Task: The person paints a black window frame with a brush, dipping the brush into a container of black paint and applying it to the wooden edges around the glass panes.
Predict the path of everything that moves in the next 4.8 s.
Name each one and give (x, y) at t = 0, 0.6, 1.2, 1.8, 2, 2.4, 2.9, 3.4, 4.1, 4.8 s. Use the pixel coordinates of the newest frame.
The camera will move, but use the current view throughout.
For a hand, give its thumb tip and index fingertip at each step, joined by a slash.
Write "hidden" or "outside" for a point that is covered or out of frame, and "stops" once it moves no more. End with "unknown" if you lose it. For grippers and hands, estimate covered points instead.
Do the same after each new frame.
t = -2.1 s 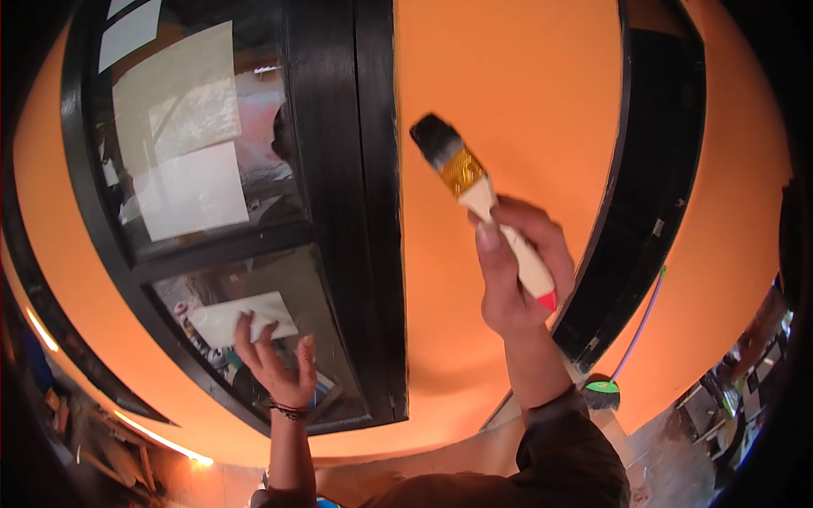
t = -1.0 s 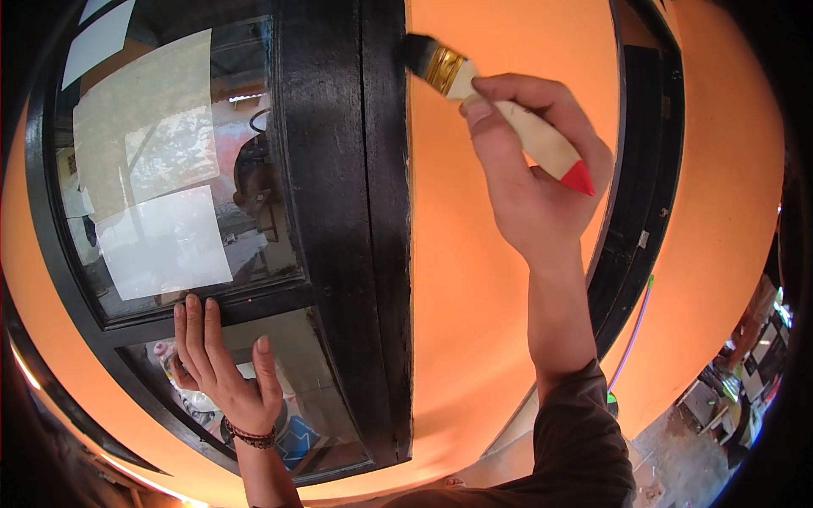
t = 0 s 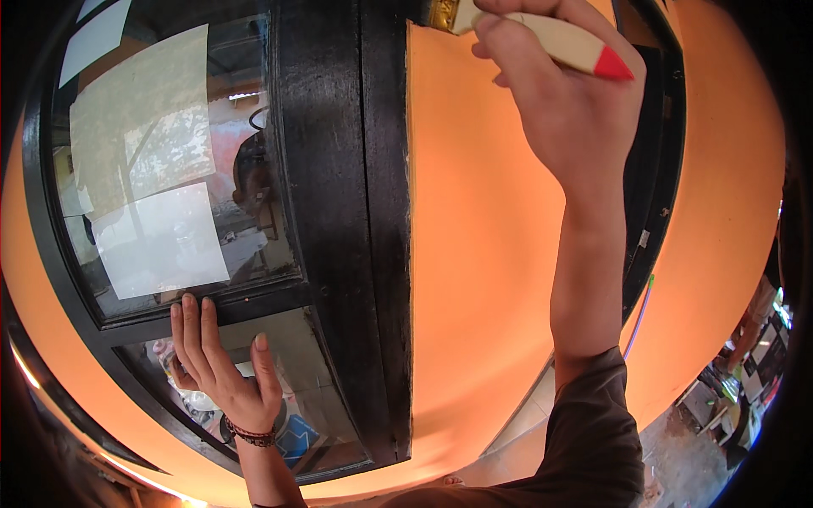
wooden paintbrush with red tip: (514, 29) (493, 43) (486, 16) (487, 115) (480, 83) (486, 89) (486, 122) (485, 145) (490, 134) (483, 179)
right hand: (489, 19)/(483, 10) (473, 43)/(471, 37) (460, 18)/(458, 11) (471, 109)/(470, 94) (468, 90)/(468, 75) (474, 94)/(475, 78) (474, 123)/(470, 109) (475, 152)/(478, 136) (472, 154)/(475, 141) (467, 190)/(466, 172)

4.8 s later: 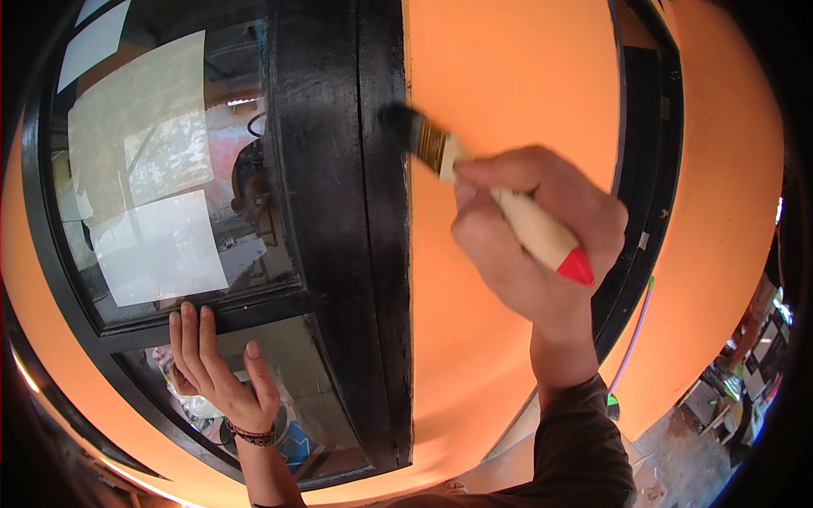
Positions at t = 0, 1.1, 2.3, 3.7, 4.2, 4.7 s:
wooden paintbrush with red tip: (484, 184) (434, 222) (415, 182) (414, 185) (421, 206) (427, 228)
right hand: (468, 195)/(467, 177) (414, 230)/(448, 219) (389, 178)/(428, 194) (390, 182)/(426, 190) unknown

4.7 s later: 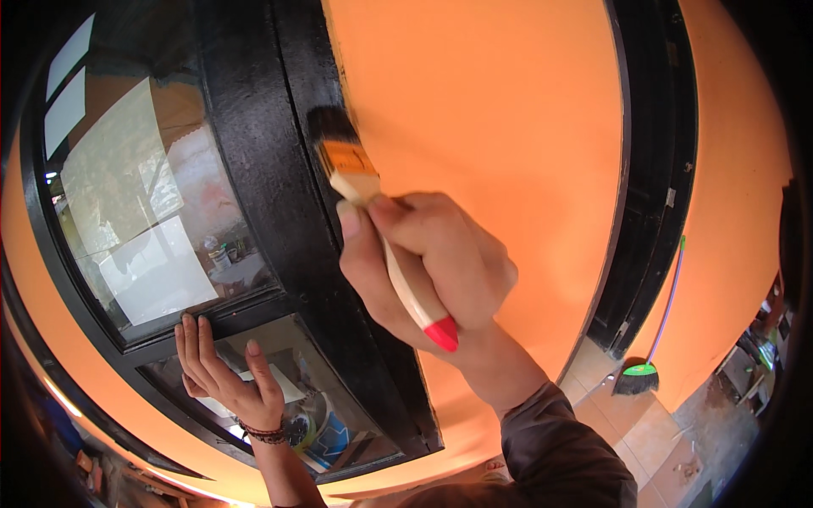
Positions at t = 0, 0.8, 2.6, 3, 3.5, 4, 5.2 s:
wooden paintbrush with red tip: (376, 218) (384, 235) (391, 220) (374, 153) (377, 179) (379, 247) (394, 225)
right hand: (349, 207)/(387, 225) (357, 219)/(394, 236) (368, 219)/(405, 234) (354, 155)/(387, 166) (354, 185)/(391, 192) (365, 241)/(396, 254) (372, 218)/(409, 233)

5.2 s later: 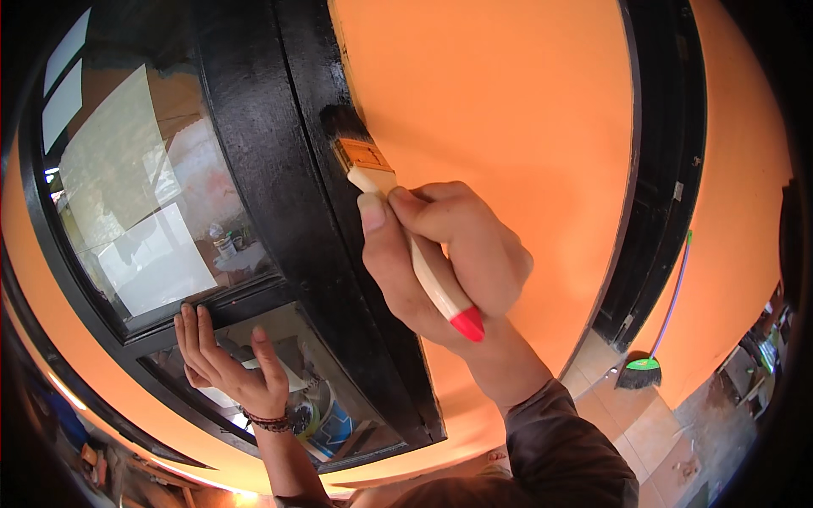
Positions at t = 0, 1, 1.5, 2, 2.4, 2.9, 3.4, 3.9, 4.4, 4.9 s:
wooden paintbrush with red tip: (395, 213) (408, 244) (412, 209) (410, 210) (409, 216) (384, 235) (396, 248) (407, 250) (406, 240) (415, 267)
right hand: (373, 205)/(410, 221) (377, 230)/(410, 234) (383, 191)/(417, 212) (385, 199)/(418, 211) (379, 208)/(415, 221) (361, 221)/(392, 237) (369, 227)/(404, 252) (374, 235)/(406, 248) (382, 230)/(420, 249) (389, 253)/(424, 268)

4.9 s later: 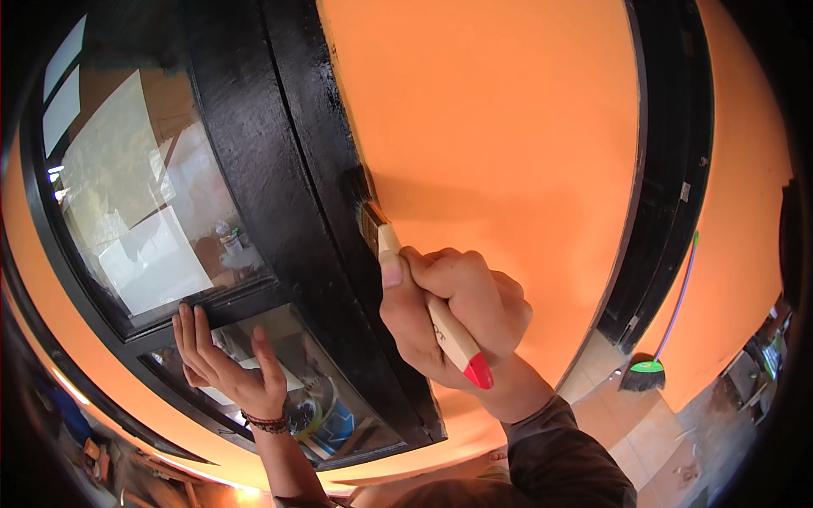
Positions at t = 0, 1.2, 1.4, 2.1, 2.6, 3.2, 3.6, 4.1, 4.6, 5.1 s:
wooden paintbrush with red tip: (408, 272) (414, 273) (414, 286) (418, 302) (426, 292) (433, 293) (428, 277) (417, 303) (435, 303) (421, 339)
right hand: (381, 258)/(417, 274) (385, 269)/(418, 283) (388, 272)/(421, 286) (394, 294)/(433, 311) (399, 285)/(437, 303) (405, 278)/(441, 299) (409, 270)/(440, 291) (400, 290)/(429, 306) (414, 304)/(447, 314) (407, 333)/(435, 343)

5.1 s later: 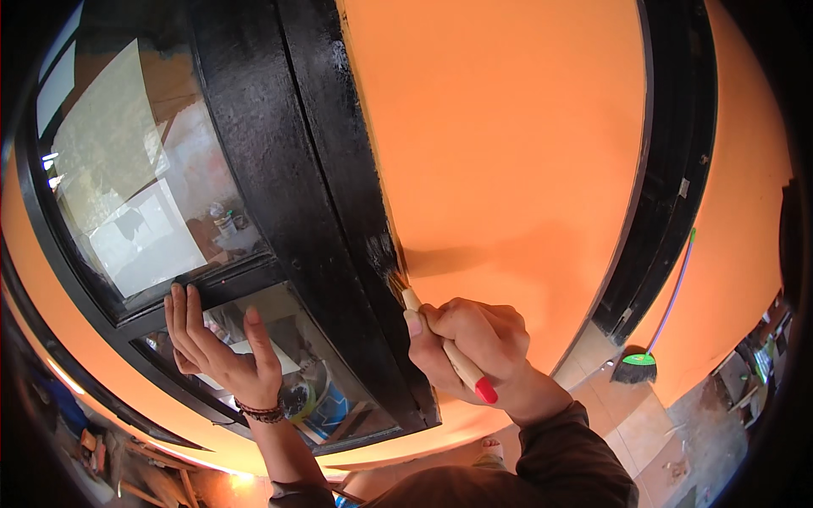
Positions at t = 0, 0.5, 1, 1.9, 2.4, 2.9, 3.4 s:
wooden paintbrush with red tip: (426, 319) (435, 299) (421, 327) (412, 300) (417, 322) (411, 321) (419, 333)
right hand: (410, 313)/(440, 323) (420, 305)/(445, 313) (413, 354)/(429, 330) (413, 310)/(408, 299) (418, 327)/(409, 317) (421, 329)/(408, 319) (420, 334)/(413, 328)

